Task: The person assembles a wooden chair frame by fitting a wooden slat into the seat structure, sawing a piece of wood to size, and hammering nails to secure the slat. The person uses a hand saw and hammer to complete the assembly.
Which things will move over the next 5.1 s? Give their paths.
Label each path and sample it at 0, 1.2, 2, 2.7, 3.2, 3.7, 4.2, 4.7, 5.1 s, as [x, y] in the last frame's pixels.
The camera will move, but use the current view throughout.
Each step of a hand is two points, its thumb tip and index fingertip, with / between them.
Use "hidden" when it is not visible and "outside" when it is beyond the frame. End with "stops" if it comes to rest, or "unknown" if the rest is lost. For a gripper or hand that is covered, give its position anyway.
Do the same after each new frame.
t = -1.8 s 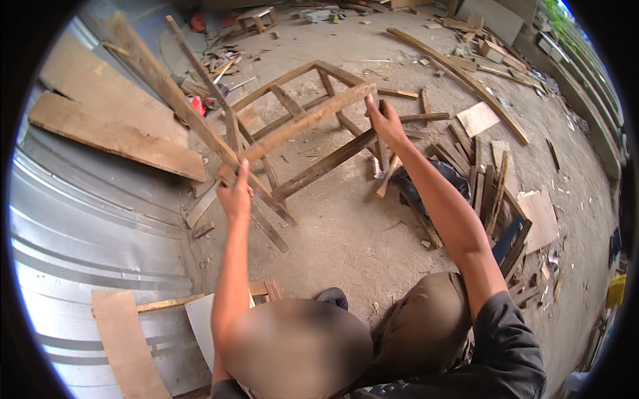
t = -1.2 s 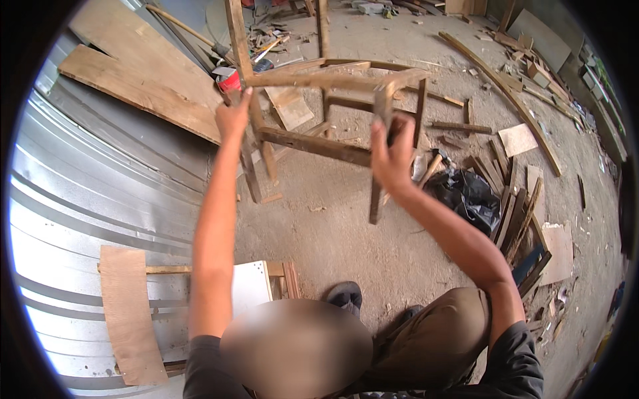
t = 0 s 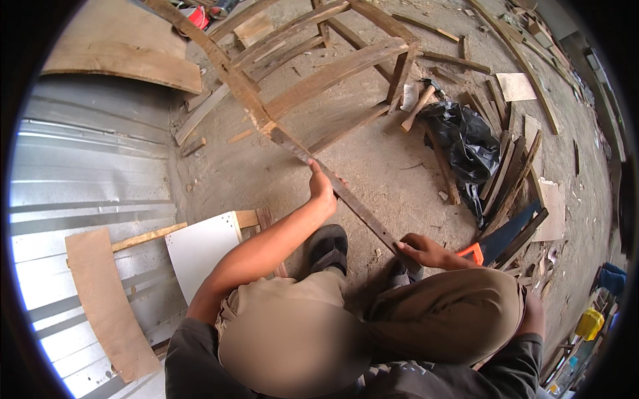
dark wooden slat: [345, 196] [321, 86] [316, 91] [318, 95] [322, 98] [332, 96] [317, 94] stops
left hand: [306, 158]/[330, 168] [330, 116]/[330, 119] [334, 118]/[329, 120] [338, 124]/[332, 127] [332, 118]/[327, 119] [357, 132]/[349, 117] [338, 144]/[337, 130] [342, 149]/[335, 130] [344, 151]/[340, 131]
right hand: [398, 244]/[399, 247] [339, 126]/[349, 128] [353, 149]/[353, 136] [346, 151]/[352, 141] [346, 151]/[354, 138] [458, 128]/[460, 119] [445, 134]/[446, 129] [454, 126]/[457, 122] [434, 144]/[431, 138]

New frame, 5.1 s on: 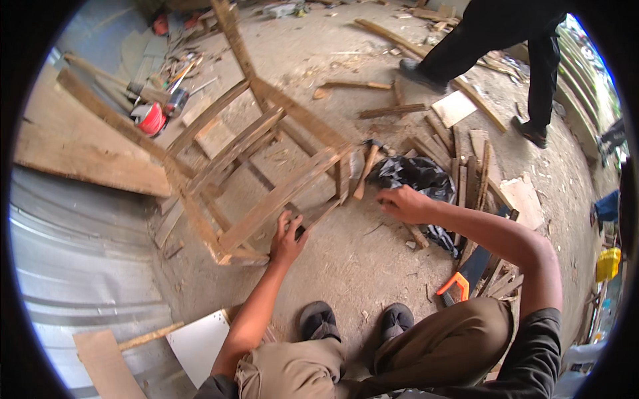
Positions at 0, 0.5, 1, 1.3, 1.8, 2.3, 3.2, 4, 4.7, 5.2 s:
claw hammer with wooden handle: [367, 167] [367, 167] [367, 167] [367, 167] [367, 167] [367, 167] [367, 167] [370, 162] [401, 212] [339, 232]
small metal nail: hidden [326, 219] [311, 216] [311, 218] [308, 215] [307, 217] [304, 220] [308, 219] stops
right hand: [386, 204]/[382, 199] [328, 224]/[323, 214] [314, 218]/[315, 214] [316, 220]/[316, 216] [313, 215]/[312, 207] [312, 219]/[310, 211] [309, 220]/[306, 213] [359, 176]/[374, 175] [397, 235]/[395, 238] [353, 263]/[353, 250]

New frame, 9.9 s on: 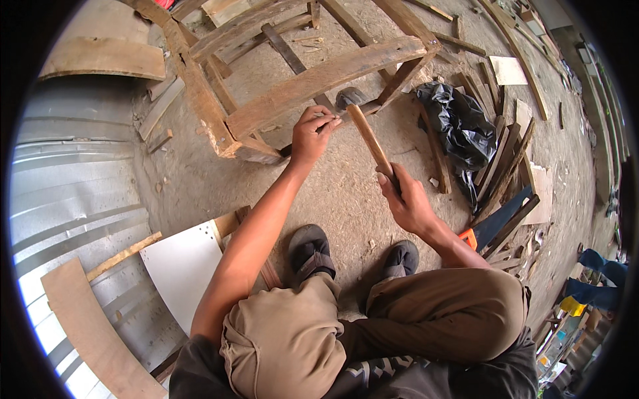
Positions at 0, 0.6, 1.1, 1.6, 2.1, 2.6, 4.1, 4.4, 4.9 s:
claw hammer with wooden handle: [369, 139] [377, 136] [372, 141] [374, 142] [375, 143] [377, 141] [369, 144] [367, 148] [378, 153]
left hand: [338, 121]/[335, 117] [337, 122]/[336, 116] [339, 122]/[337, 117] [339, 121]/[337, 117] [318, 104]/[311, 97] [329, 85]/[330, 93] [327, 91]/[320, 89] stops

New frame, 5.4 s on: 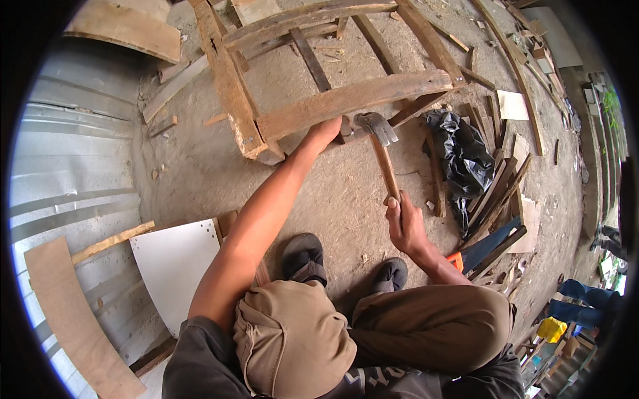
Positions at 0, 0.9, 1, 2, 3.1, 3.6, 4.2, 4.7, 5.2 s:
dark wooden slat: [321, 79] [322, 79] [320, 78] [365, 140] [336, 195] stops
claw hammer with wooden handle: [384, 165] [388, 173] [385, 174] [443, 174] [433, 196] [432, 208] [423, 209] [439, 208] [418, 213]
small metal nail: [349, 132] [349, 132] [349, 132] hidden [398, 182] stops
left hand: [343, 104]/[338, 102] [349, 109]/[346, 110] [348, 108]/[346, 109] [403, 164]/[394, 151] [359, 197]/[356, 182] stops
right hand: [389, 200]/[393, 203] [391, 204]/[391, 209] [390, 205]/[390, 210] [426, 192]/[415, 198] [433, 216]/[424, 221] [432, 227]/[420, 232] [424, 235]/[419, 241] [432, 229]/[422, 235] [414, 242]/[421, 235]

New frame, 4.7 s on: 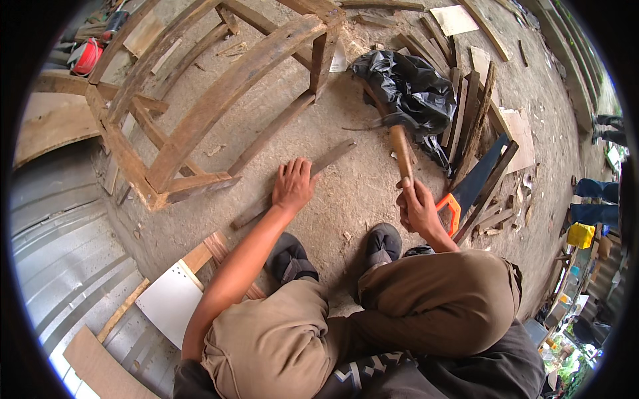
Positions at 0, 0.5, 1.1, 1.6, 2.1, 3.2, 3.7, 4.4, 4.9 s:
claw hammer with wooden handle: [403, 157] [382, 171] [386, 193] [383, 186] [421, 171] [405, 181] [387, 201] [388, 189] [385, 180]
small metal nail: [351, 144] [351, 144] [351, 144] [350, 145] [352, 144] [351, 144] [348, 143] [348, 143] [353, 127]
left hand: [317, 176]/[308, 164] [316, 176]/[307, 163] [316, 176]/[308, 163] [316, 177]/[307, 164] [318, 175]/[310, 162] [313, 177]/[305, 164] [316, 175]/[308, 162] [315, 173]/[306, 159] [320, 163]/[306, 168]
right hand: [402, 183]/[396, 193] [389, 203]/[395, 192] [391, 222]/[396, 216] [388, 216]/[392, 210] [396, 201]/[398, 196] [394, 212]/[395, 213] [390, 227]/[390, 228] [385, 218]/[388, 221] [386, 204]/[395, 199]

